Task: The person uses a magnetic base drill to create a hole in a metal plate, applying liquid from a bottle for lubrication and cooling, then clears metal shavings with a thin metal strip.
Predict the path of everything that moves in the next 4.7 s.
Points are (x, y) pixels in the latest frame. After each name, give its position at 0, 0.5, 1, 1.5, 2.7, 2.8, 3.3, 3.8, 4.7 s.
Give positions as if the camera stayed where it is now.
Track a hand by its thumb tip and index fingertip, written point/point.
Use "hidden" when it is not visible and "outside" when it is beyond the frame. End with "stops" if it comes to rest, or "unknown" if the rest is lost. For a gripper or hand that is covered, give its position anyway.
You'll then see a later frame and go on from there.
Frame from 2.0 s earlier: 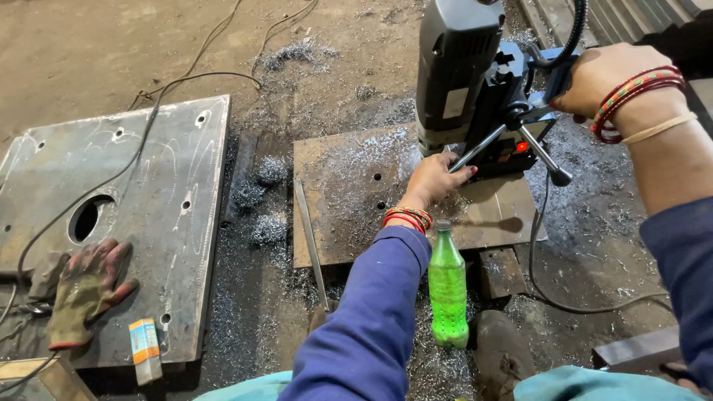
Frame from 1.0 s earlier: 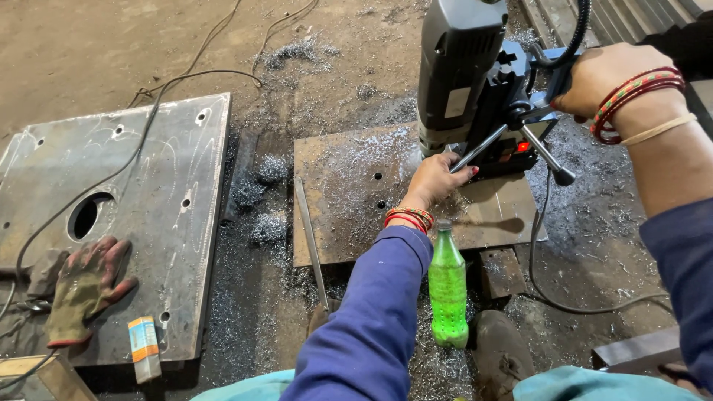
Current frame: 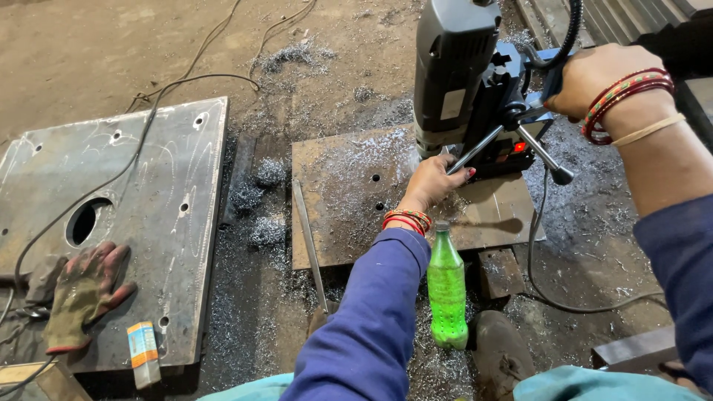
left hand: (472, 173)/(461, 172) (474, 173)/(461, 171) (469, 172)/(460, 173) (459, 169)/(452, 170) (462, 171)/(454, 170) (463, 171)/(456, 169) (469, 174)/(461, 176) stops
right hand: (550, 107)/(581, 90) (547, 108)/(577, 88) (557, 92)/(567, 84) (554, 80)/(552, 78) (550, 82)/(552, 80) (548, 85)/(551, 81) (556, 93)/(561, 88) (553, 94)/(559, 89) (548, 96)/(558, 91)

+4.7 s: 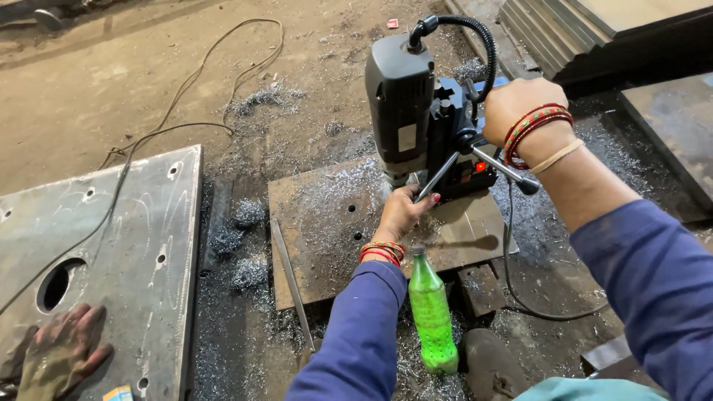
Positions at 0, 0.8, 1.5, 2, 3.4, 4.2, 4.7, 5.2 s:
black and blue magnetic base drill: (436, 131) (437, 132) (437, 132) (437, 133) (438, 129) (419, 130) stops
left hand: (439, 198)/(431, 197) (441, 200)/(432, 198) (440, 199)/(433, 195) (440, 200)/(434, 197) (436, 197)/(436, 194) (422, 195)/(422, 197) (421, 196)/(418, 201) (418, 197)/(415, 202)
right hand: (497, 122)/(505, 116) (498, 124)/(504, 118) (498, 122)/(503, 121) (498, 126)/(504, 120) (497, 126)/(506, 121) (473, 116)/(472, 116) (469, 120)/(466, 123) (467, 127)/(464, 129)

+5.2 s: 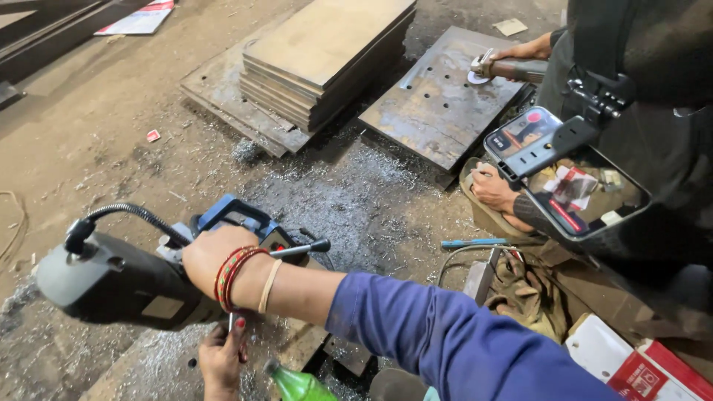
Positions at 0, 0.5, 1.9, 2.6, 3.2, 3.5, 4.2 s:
black and blue magnetic base drill: (187, 278) (185, 274) (183, 271) (186, 256) (187, 271) (183, 281) (195, 271)
left hand: (239, 323)/(242, 326) (247, 326)/(249, 326) (247, 321)/(249, 317) (259, 303)/(261, 307) (240, 323)/(240, 323) (209, 344)/(199, 336) (351, 223)/(350, 216)
right hand: (209, 272)/(212, 270) (214, 272)/(218, 271) (212, 270)/(216, 271) (195, 269)/(205, 269) (217, 258)/(225, 253) (239, 232)/(257, 225) (378, 166)/(370, 183)

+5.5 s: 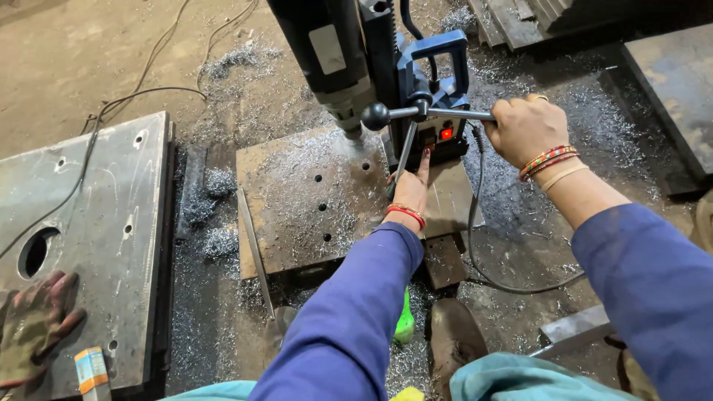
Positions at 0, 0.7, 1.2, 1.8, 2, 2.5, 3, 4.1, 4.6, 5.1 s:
black and blue magnetic base drill: (384, 78) (391, 79) (413, 81) (409, 75) (405, 76) (402, 77) (404, 81) (405, 81) (405, 82) (409, 86)
thin metal strip: (255, 252) (255, 252) (255, 252) (251, 248) (248, 229) (305, 207) (320, 201) (327, 197) (354, 197) (370, 207)
left hand: (426, 178)/(409, 165) (443, 187)/(443, 158) (287, 262)/(266, 263) (278, 264)/(284, 264) (284, 246)/(292, 246) (331, 235)/(340, 236) (343, 233)/(353, 234) (348, 237)/(358, 233) (376, 237)/(384, 235) (381, 236)/(383, 238)
right hand: (485, 122)/(504, 123) (490, 123)/(510, 127) (503, 105)/(510, 107) (494, 118)/(526, 123) (500, 118)/(526, 124) stops

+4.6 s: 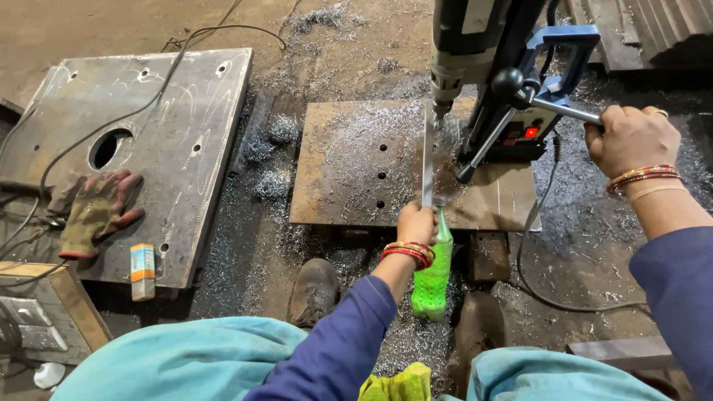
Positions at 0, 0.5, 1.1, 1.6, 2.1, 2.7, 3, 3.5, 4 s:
black and blue magnetic base drill: (501, 65) (507, 68) (508, 70) (504, 66) (501, 43) (498, 45) (504, 40) (503, 84) (503, 79)
green plastic bottle: (433, 268) (433, 268) (433, 268) (433, 268) (433, 268) (447, 260) (427, 258) (349, 242) (351, 241)
thin metal strip: (428, 159) (432, 178) (382, 160) (343, 195) (316, 191) stops
left hand: (428, 210)/(435, 210) (428, 213)/(429, 215) (392, 209)/(398, 209) (344, 228)/(341, 226) (317, 238)/(301, 231) (454, 284)/(413, 268) (435, 276)/(401, 271) (365, 254)/(324, 254) (455, 213)/(451, 205)
right hand: (594, 127)/(616, 142) (594, 126)/(615, 137) (598, 125)/(618, 134) (598, 125)/(618, 128) (605, 125)/(617, 124) (603, 126)/(616, 124) (604, 128)/(620, 125) (597, 127)/(619, 132) (591, 124)/(625, 140)

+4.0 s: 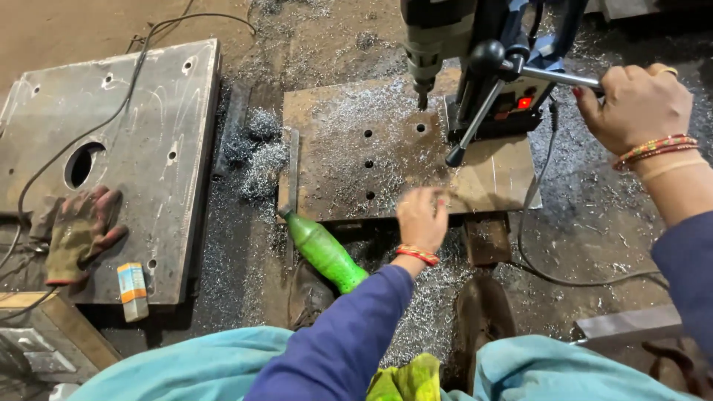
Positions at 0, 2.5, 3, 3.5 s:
right hand: (581, 93)/(619, 106) (553, 118)/(592, 144) (587, 93)/(597, 112) (565, 115)/(583, 131)

